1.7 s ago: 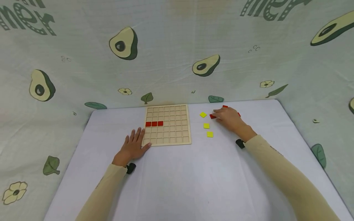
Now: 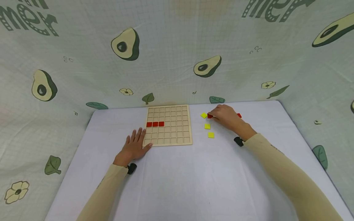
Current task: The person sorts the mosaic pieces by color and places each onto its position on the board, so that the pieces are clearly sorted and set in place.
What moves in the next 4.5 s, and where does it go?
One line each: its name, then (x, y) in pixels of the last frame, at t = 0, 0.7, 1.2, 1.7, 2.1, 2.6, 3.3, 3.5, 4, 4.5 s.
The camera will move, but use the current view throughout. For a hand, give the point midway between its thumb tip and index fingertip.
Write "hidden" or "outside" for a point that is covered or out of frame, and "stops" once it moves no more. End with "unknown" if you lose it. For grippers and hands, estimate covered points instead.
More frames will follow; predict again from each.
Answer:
red square mosaic tile: (210, 116) (192, 118) (180, 120) (171, 121) (168, 122) stops
right hand: (213, 117) (195, 119) (181, 120) (172, 122) (169, 124) (168, 125) (168, 125) (169, 125) (171, 124) (187, 120)

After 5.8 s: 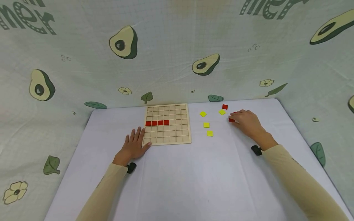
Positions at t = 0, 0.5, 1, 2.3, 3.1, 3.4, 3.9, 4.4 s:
red square mosaic tile: (232, 120) (232, 119) (231, 121) (222, 119) (205, 115) (197, 115) (186, 117) (180, 119)
right hand: (234, 121) (235, 121) (235, 122) (226, 120) (208, 117) (199, 117) (189, 118) (181, 120)

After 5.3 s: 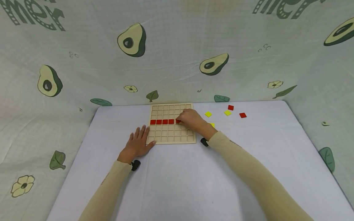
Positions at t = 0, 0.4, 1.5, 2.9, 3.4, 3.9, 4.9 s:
right hand: (179, 124) (179, 123) (188, 120) (248, 118) (248, 117) (248, 118) (246, 119)

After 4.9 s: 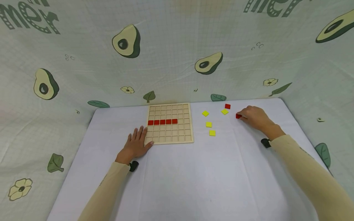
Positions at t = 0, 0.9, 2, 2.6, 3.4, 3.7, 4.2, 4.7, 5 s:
red square mosaic tile: (238, 116) (222, 115) (194, 119) (187, 120) (180, 120) stops
right hand: (242, 117) (226, 117) (196, 120) (188, 120) (182, 121) stops

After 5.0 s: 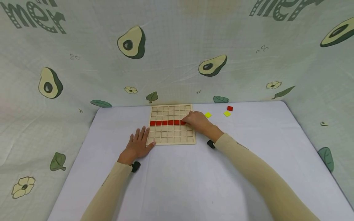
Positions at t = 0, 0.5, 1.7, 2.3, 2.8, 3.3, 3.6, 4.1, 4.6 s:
red square mosaic tile: (230, 109) (230, 109) (230, 109) (230, 108) (230, 108) (230, 109) (231, 110) (230, 109) (212, 113)
right hand: (185, 124) (188, 125) (234, 115) (235, 110) (233, 110) (232, 110) (233, 110) (232, 110) (214, 114)

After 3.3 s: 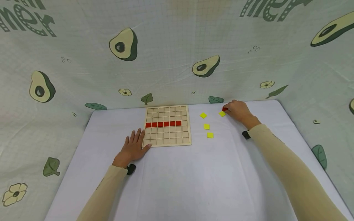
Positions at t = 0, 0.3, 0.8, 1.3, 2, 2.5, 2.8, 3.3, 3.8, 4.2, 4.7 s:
red square mosaic tile: (225, 109) (226, 110) (225, 109) (207, 113) (189, 121) (185, 123) stops
right hand: (228, 110) (229, 110) (228, 110) (209, 115) (190, 122) (186, 123) (185, 124) (184, 124) (189, 122) (210, 117) (224, 114)

